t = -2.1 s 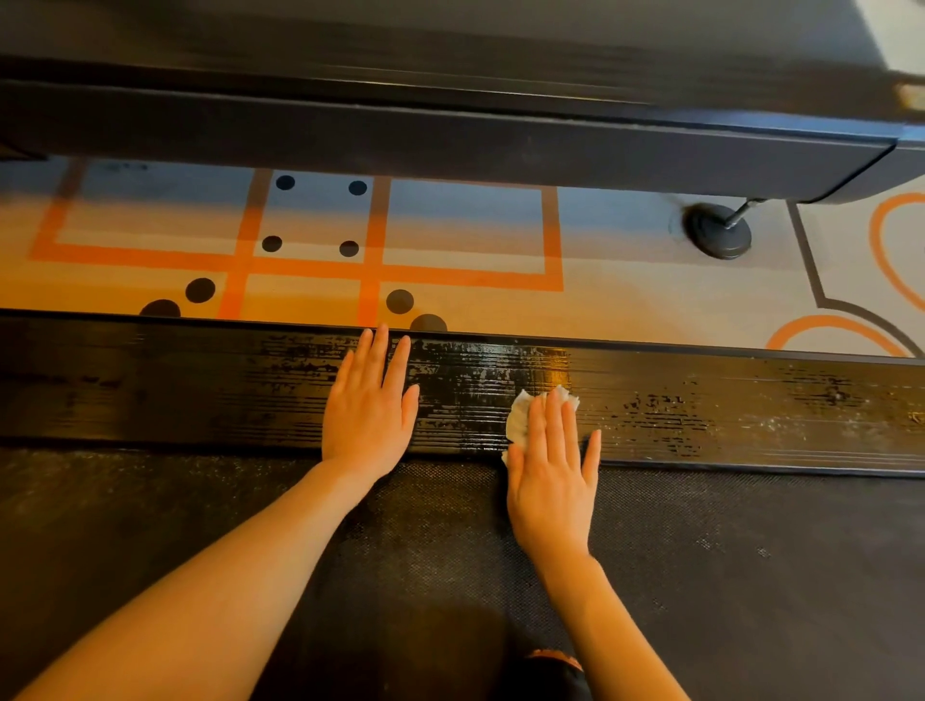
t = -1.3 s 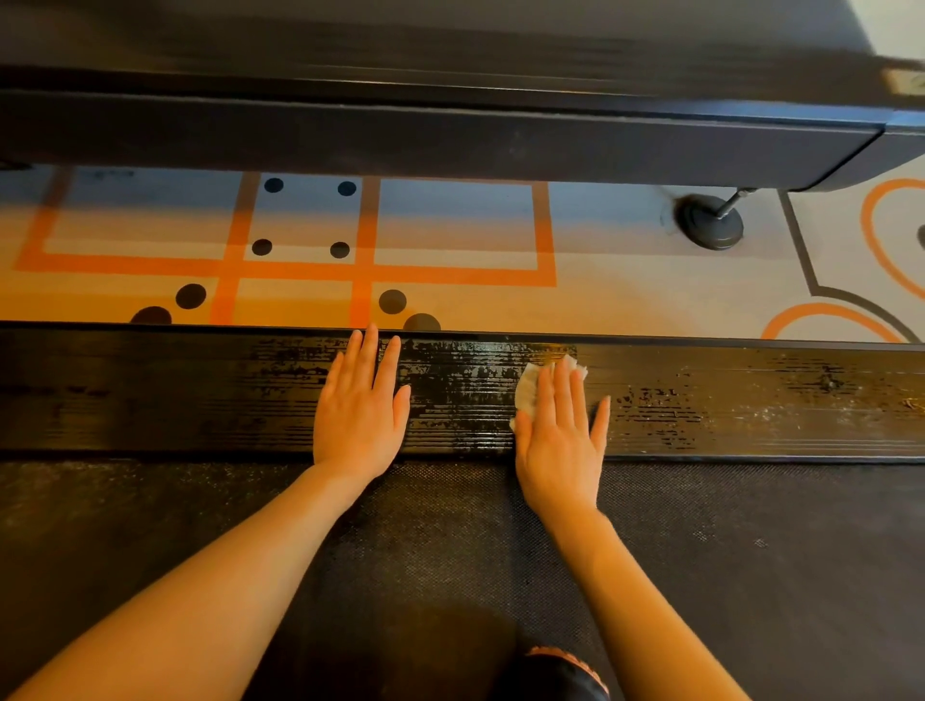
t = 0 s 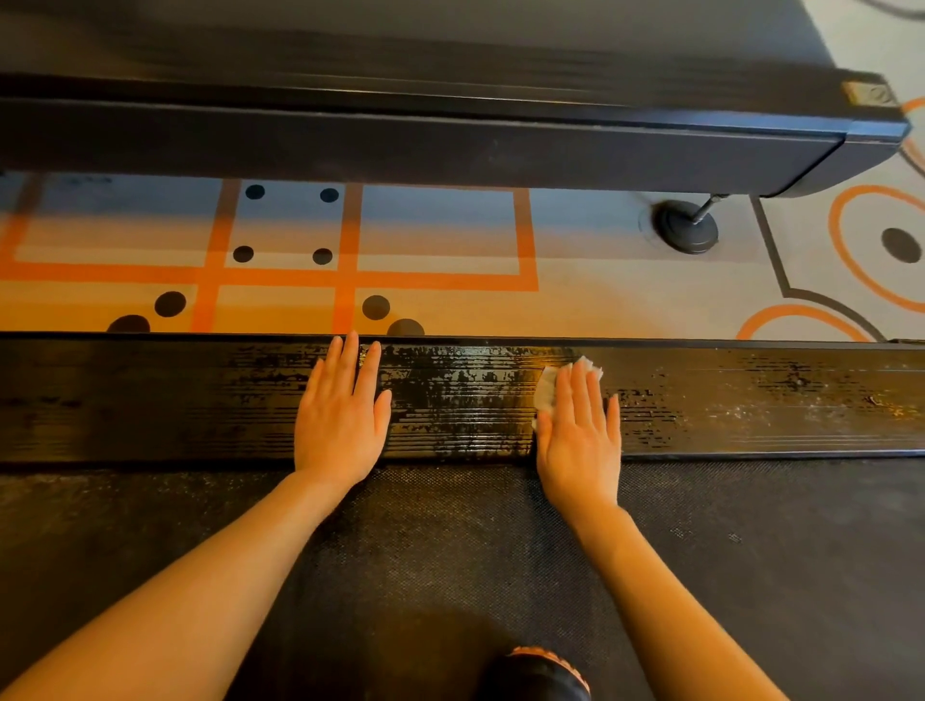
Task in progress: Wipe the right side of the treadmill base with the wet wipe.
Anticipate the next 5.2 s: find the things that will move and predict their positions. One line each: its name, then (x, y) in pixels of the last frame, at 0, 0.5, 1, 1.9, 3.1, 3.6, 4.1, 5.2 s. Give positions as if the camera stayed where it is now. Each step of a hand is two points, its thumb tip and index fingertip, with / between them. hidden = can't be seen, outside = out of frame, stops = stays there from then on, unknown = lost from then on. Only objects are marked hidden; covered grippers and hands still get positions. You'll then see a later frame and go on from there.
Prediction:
white wet wipe: (565, 389) (576, 424) (418, 357) (519, 359) (471, 414) (458, 424) (551, 424) (604, 393)
left hand: (389, 387)/(369, 344) (387, 389)/(369, 344) (386, 388)/(368, 340) (388, 387)/(368, 339) (387, 389)/(367, 341) (386, 390)/(367, 343) (423, 409)/(414, 361) (525, 412)/(517, 366)
right hand: (546, 404)/(569, 366) (553, 445)/(576, 406) (418, 367)/(415, 324) (507, 374)/(519, 327) (454, 453)/(464, 397) (461, 454)/(454, 404) (543, 455)/(546, 400) (592, 415)/(602, 367)

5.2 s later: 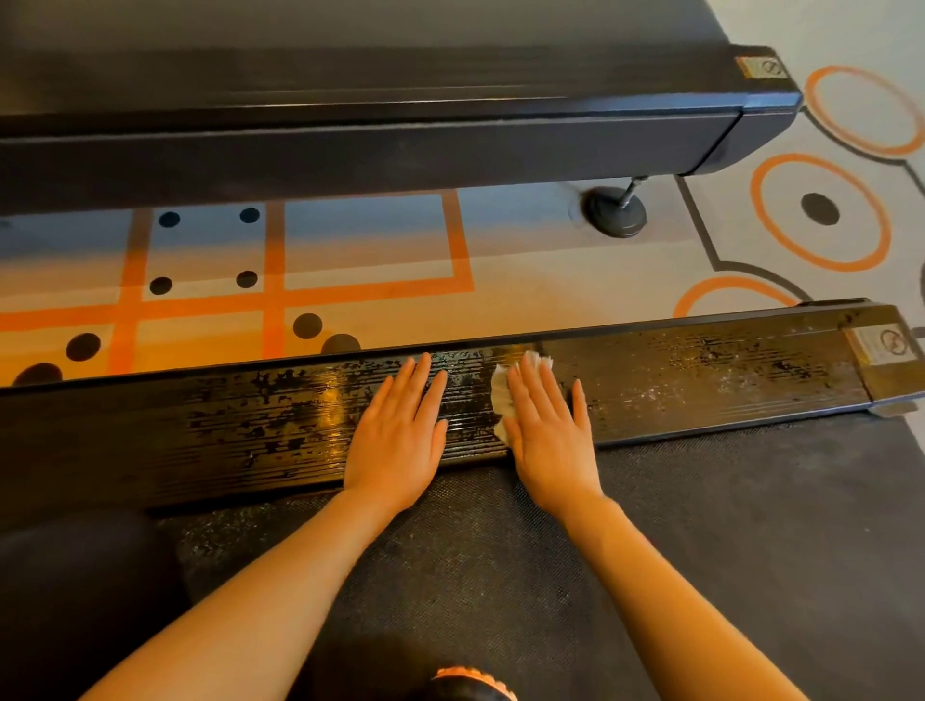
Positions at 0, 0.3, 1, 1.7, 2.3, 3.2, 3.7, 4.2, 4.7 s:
white wet wipe: (517, 390) (524, 389) (551, 363) (565, 356) (520, 366) (512, 358) (551, 409) (590, 415) (523, 419)
right hand: (506, 414)/(514, 364) (515, 411)/(524, 360) (538, 378)/(555, 334) (556, 365)/(574, 327) (509, 386)/(517, 336) (505, 366)/(511, 324) (533, 432)/(551, 379) (579, 445)/(584, 394) (521, 447)/(523, 395)

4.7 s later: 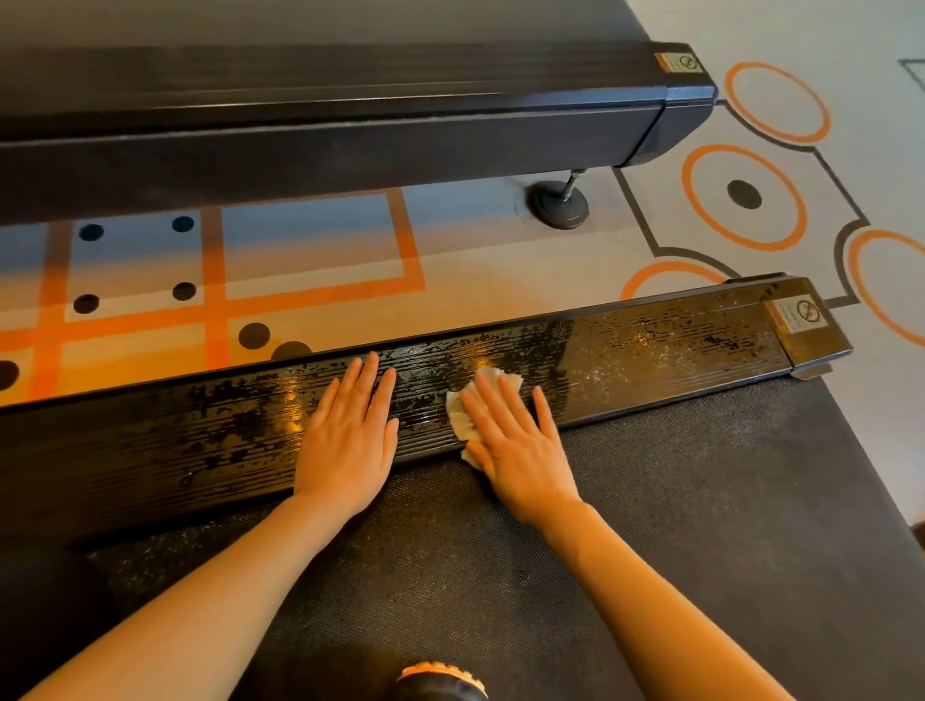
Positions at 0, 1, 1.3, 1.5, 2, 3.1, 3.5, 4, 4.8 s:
white wet wipe: (476, 411) (558, 351) (549, 361) (549, 361) (549, 361) (549, 361) (549, 361) (538, 367) (559, 374)
left hand: (394, 415)/(378, 370) (386, 405)/(374, 350) (324, 407)/(310, 354) (349, 392)/(333, 352) (389, 399)/(383, 351) (522, 370)/(509, 343) (521, 365)/(494, 337) (466, 369)/(435, 340) (476, 369)/(441, 343)
right hand: (474, 438)/(473, 386) (506, 378)/(514, 341) (427, 393)/(434, 355) (414, 391)/(429, 350) (466, 431)/(490, 376) (657, 370)/(639, 346) (648, 384)/(639, 341) (555, 401)/(540, 359) (567, 396)/(550, 374)

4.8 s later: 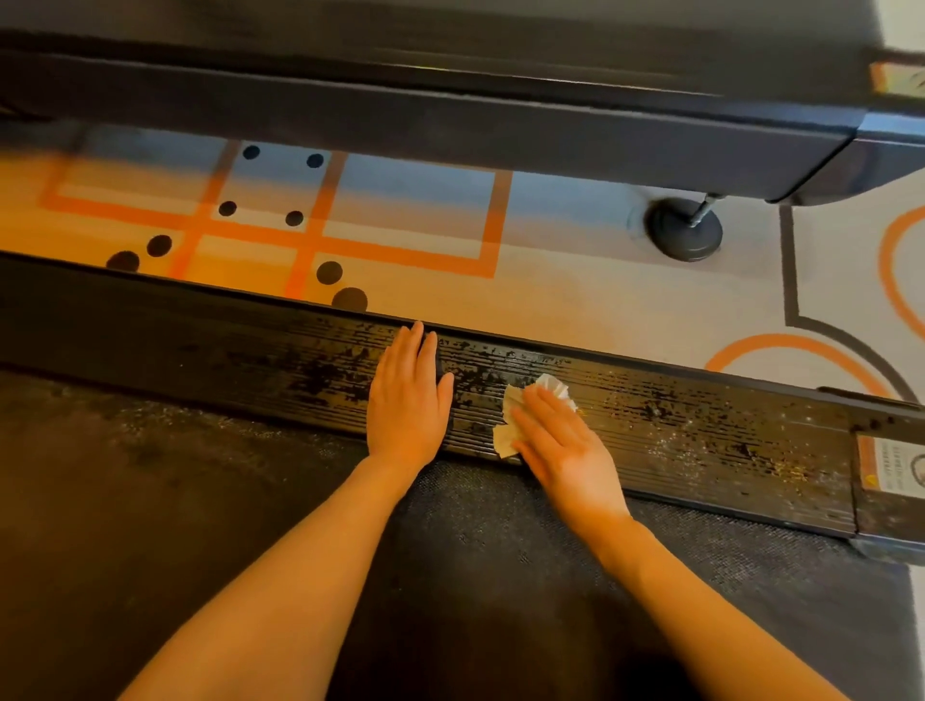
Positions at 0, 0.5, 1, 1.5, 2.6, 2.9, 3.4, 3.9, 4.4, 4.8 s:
white wet wipe: (530, 412) (529, 394) (547, 369) (529, 405) (546, 441) (561, 380) (543, 391) (596, 378) (567, 436) (537, 432)
right hand: (522, 438)/(521, 407) (530, 435)/(520, 397) (538, 388)/(533, 369) (526, 416)/(529, 384) (551, 481)/(540, 435) (552, 409)/(564, 363) (536, 417)/(541, 375) (588, 396)/(593, 357) (562, 461)/(569, 414) (531, 473)/(540, 408)

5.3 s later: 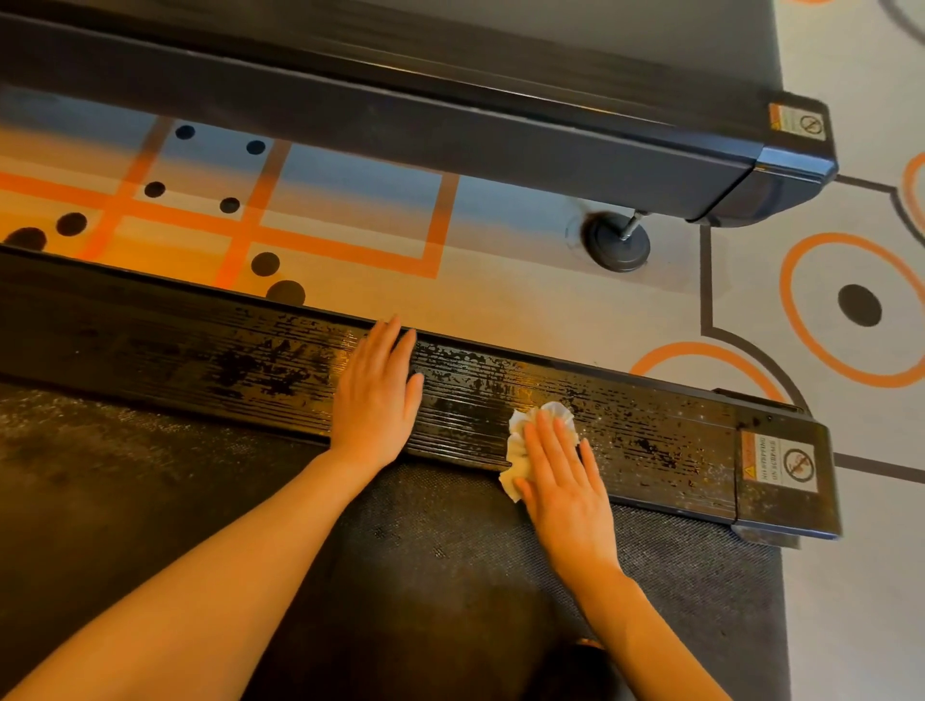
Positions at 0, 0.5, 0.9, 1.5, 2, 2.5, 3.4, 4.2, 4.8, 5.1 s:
white wet wipe: (533, 445) (545, 408) (548, 392) (594, 389) (587, 447) (557, 451) (604, 438) (624, 404) (639, 411) (636, 463)
left hand: (416, 374)/(405, 335) (474, 384)/(458, 339) (473, 384)/(457, 339) (478, 379)/(462, 328) (476, 384)/(458, 340) (474, 385)/(457, 340) (514, 393)/(500, 341) (543, 411)/(531, 363) stops
right hand: (522, 473)/(535, 418) (529, 432)/(548, 388) (531, 413)/(547, 368) (583, 396)/(589, 353) (565, 465)/(585, 424) (537, 481)/(560, 428) (574, 461)/(599, 407) (595, 413)/(627, 371) (611, 414)/(645, 382) (602, 472)/(638, 439)

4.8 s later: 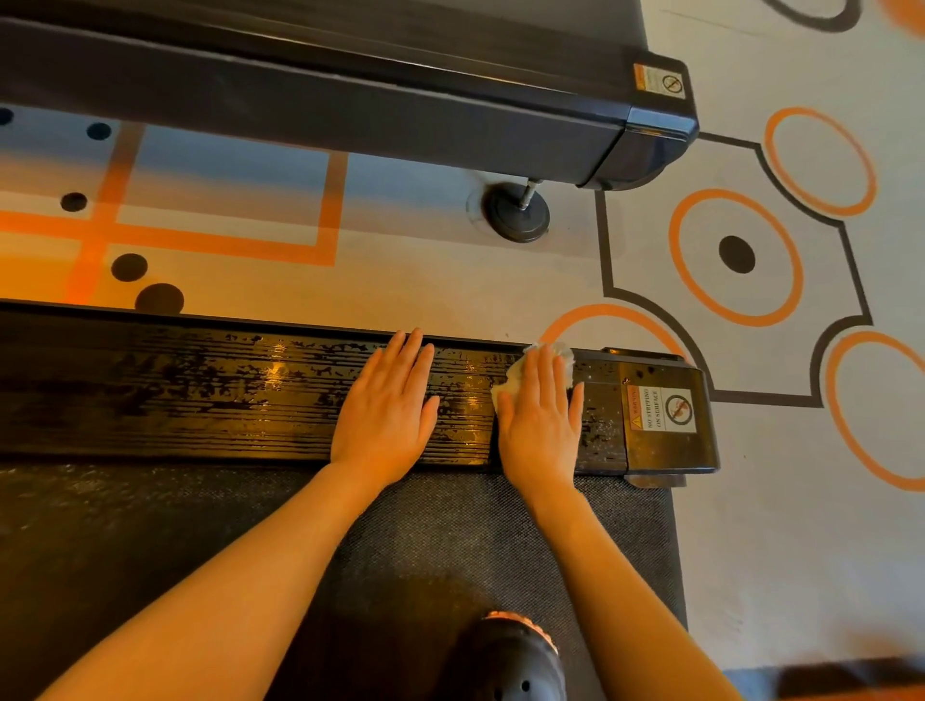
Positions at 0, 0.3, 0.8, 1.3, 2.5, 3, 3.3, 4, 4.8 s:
white wet wipe: (530, 379) (531, 430) (554, 383) (569, 374) (579, 438) (588, 443) (584, 405) (607, 384) (514, 426)
left hand: (435, 391)/(419, 344) (435, 394)/(420, 344) (434, 394)/(420, 343) (434, 394)/(422, 342) (451, 420)/(455, 381) (453, 423)/(457, 380) (452, 423)/(453, 380) (447, 426)/(439, 378) (446, 430)/(440, 379)
right hand: (503, 386)/(535, 349) (498, 445)/(533, 406) (524, 390)/(560, 357) (542, 379)/(575, 344) (548, 447)/(584, 411) (561, 449)/(593, 417) (552, 415)/(585, 376) (580, 394)/(610, 356) (485, 469)/(506, 410)

